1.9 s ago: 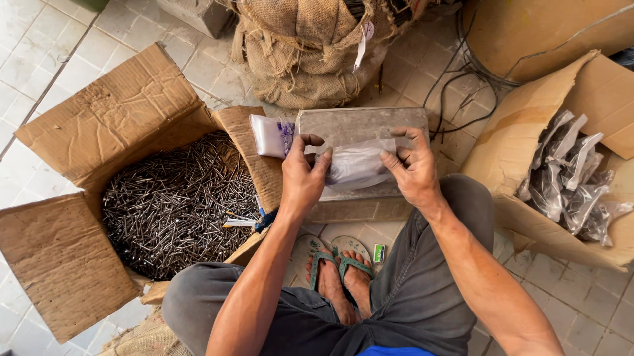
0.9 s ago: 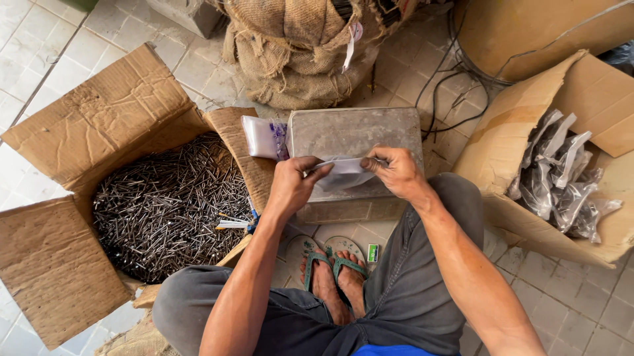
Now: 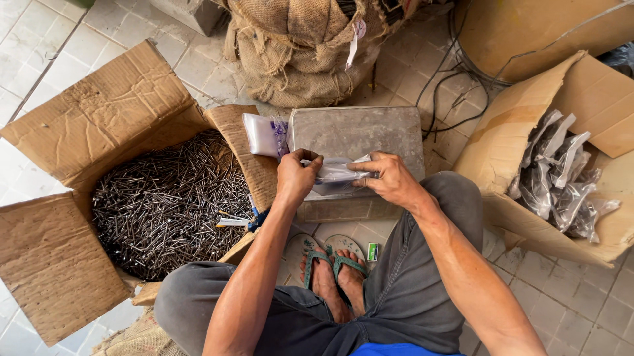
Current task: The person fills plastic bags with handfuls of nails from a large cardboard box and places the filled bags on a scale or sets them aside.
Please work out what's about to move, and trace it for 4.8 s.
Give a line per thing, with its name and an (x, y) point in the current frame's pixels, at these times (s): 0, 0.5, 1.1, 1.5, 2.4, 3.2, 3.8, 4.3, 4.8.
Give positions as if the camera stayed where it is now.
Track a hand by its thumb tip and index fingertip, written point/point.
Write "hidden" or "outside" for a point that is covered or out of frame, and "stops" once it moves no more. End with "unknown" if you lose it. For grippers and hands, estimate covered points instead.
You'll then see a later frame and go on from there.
clear plastic bag of nails: (339, 176) (350, 174) (330, 167) (325, 170) (326, 164) (330, 166) (347, 157) (343, 167) (335, 154)
left hand: (322, 165)/(321, 165) (351, 186)/(344, 172) (306, 154)/(311, 161) (298, 159)/(306, 163) (295, 157)/(305, 164) (296, 155)/(305, 163) (347, 161)/(339, 164) (327, 187)/(323, 172) (316, 166)/(316, 160)
right hand: (355, 190)/(351, 174) (356, 175)/(358, 173) (232, 215)/(229, 214) (230, 209)/(235, 210) (353, 178)/(354, 177) (243, 184)/(247, 173) (355, 162)/(348, 149) (357, 161)/(352, 159) (354, 153)/(348, 135)

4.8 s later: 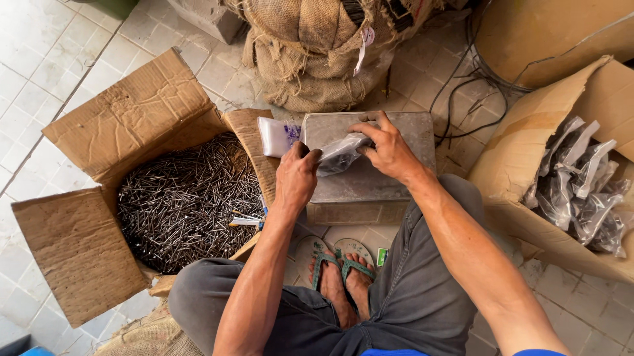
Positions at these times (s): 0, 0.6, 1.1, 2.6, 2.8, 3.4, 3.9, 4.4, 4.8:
clear plastic bag of nails: (340, 155) (338, 156) (335, 160) (345, 157) (334, 164) (337, 153) (345, 155) (332, 175) (345, 153)
small metal stapler with yellow tip: (244, 222) (244, 222) (244, 222) (244, 222) (232, 220) (226, 208) (333, 143) (323, 159) (377, 127)
left hand: (321, 166)/(321, 161) (323, 159)/(316, 170) (313, 156)/(315, 171) (345, 165)/(345, 163) (342, 160)/(340, 163) (338, 154)/(336, 156) (338, 165)/(338, 155) (340, 165)/(334, 157) (342, 157)/(335, 156)
right hand: (359, 155)/(353, 137) (356, 143)/(359, 145) (349, 160)/(345, 152) (281, 179)/(265, 176) (245, 229)/(241, 223) (230, 218)/(234, 206) (337, 137)/(337, 128) (312, 179)/(310, 147) (385, 109)/(375, 117)

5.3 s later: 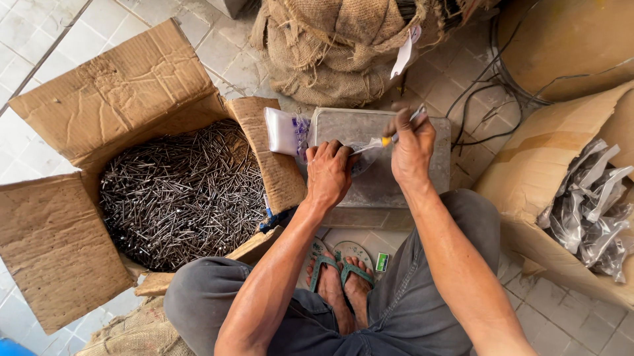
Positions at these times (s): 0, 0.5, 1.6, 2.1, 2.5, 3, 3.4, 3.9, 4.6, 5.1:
clear plastic bag of nails: (363, 160) (358, 164) (344, 166) (330, 169) (331, 169) (352, 160) (357, 161) (347, 169) (367, 195) (355, 181)
small metal stapler with yellow tip: (402, 129) (389, 136) (371, 134) (346, 143) (345, 137) (245, 184) (232, 192) stops
left hand: (360, 163)/(351, 162) (360, 163)/(351, 163) (330, 171)/(331, 171) (331, 171)/(328, 167) (332, 176)/(334, 167) (343, 163)/(337, 160) (349, 163)/(343, 161) (356, 190)/(336, 144) (349, 189)/(361, 202) (374, 198)/(362, 189)
right hand: (405, 115)/(395, 122) (376, 121)/(370, 143) (353, 125)/(357, 150) (330, 136)/(339, 159) (323, 133)/(340, 157) (211, 198)/(234, 196) (273, 192)/(267, 181) (359, 168)/(365, 167) (377, 196)/(362, 175) (367, 199)/(358, 174)

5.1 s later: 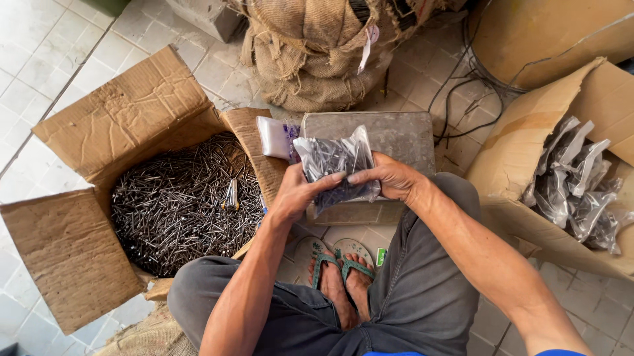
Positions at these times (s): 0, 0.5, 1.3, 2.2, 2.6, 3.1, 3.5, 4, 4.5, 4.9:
clear plastic bag of nails: (337, 170) (375, 167) (610, 197) hidden hidden hidden hidden hidden hidden hidden
clear plastic bag: hidden hidden hidden hidden hidden hidden hidden hidden (276, 135) (240, 115)
left hand: (351, 180)/(341, 174) (363, 178)/(355, 152) (323, 173)/(324, 168) (273, 151)/(265, 144) (136, 164)/(143, 167) (160, 150)/(168, 155) (164, 150)/(173, 156) (165, 151)/(175, 157) (169, 150)/(178, 157) (245, 180)/(209, 138)
right hand: (352, 188)/(343, 166) (378, 185)/(376, 158) (597, 180)/(629, 185) (466, 121)/(478, 99) (242, 154)/(248, 157) (277, 134)/(289, 129) (272, 134)/(284, 119) (271, 129)/(284, 131) (279, 126)/(280, 129) (247, 126)/(250, 134)

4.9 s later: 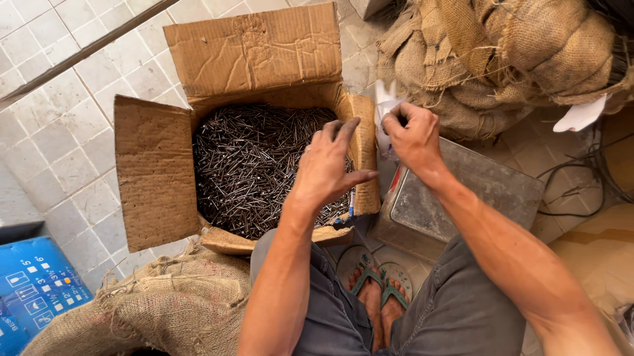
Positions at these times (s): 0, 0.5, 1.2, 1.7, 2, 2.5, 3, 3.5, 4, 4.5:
clear plastic bag: (386, 111) (400, 160) (336, 202) (321, 238) (305, 230) (287, 228) (276, 207) (286, 200) (267, 182) (269, 205)
left hand: (374, 182)/(355, 123) (405, 167)/(407, 159) (330, 190)/(314, 125) (283, 196)/(282, 181) (280, 201)/(269, 202) (284, 213)/(270, 217) (257, 192)/(255, 193) (240, 195)/(251, 185) (245, 205)/(253, 193) (256, 219)/(255, 217)
right hand: (388, 125)/(384, 133) (411, 149)/(407, 107) (334, 171)/(344, 176) (284, 188)/(296, 183) (271, 194)/(281, 189) (279, 200)/(289, 191) (256, 170)/(279, 186) (259, 173)/(250, 154) (250, 169)/(255, 164) (223, 172)/(213, 121)

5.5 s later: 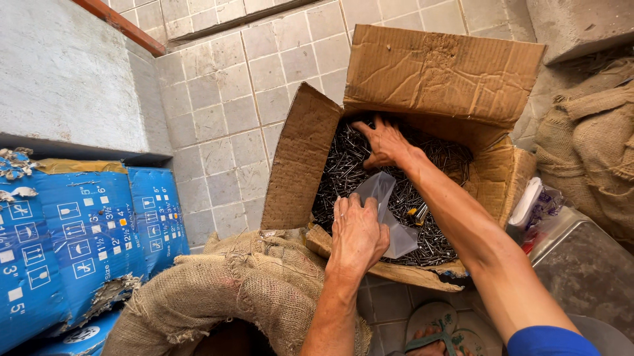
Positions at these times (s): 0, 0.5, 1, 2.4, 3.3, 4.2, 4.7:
clear plastic bag: (386, 214) (387, 213) (388, 219) (405, 233) (403, 254) (370, 222) (376, 207)
handful of nails: hidden hidden hidden (402, 180) (423, 217) (414, 214) (413, 202)
left hand: (377, 235)/(372, 222) (378, 233)/(374, 218) (375, 231)/(372, 216) (388, 229)/(392, 227) (415, 241)/(415, 234) (411, 248)/(421, 239) (407, 245)/(414, 233)
right hand: (366, 172)/(355, 132) (363, 166)/(356, 134) (371, 166)/(364, 136) (413, 204)/(395, 173) (428, 237)/(416, 231) (412, 235)/(406, 235) (405, 213)/(396, 203)

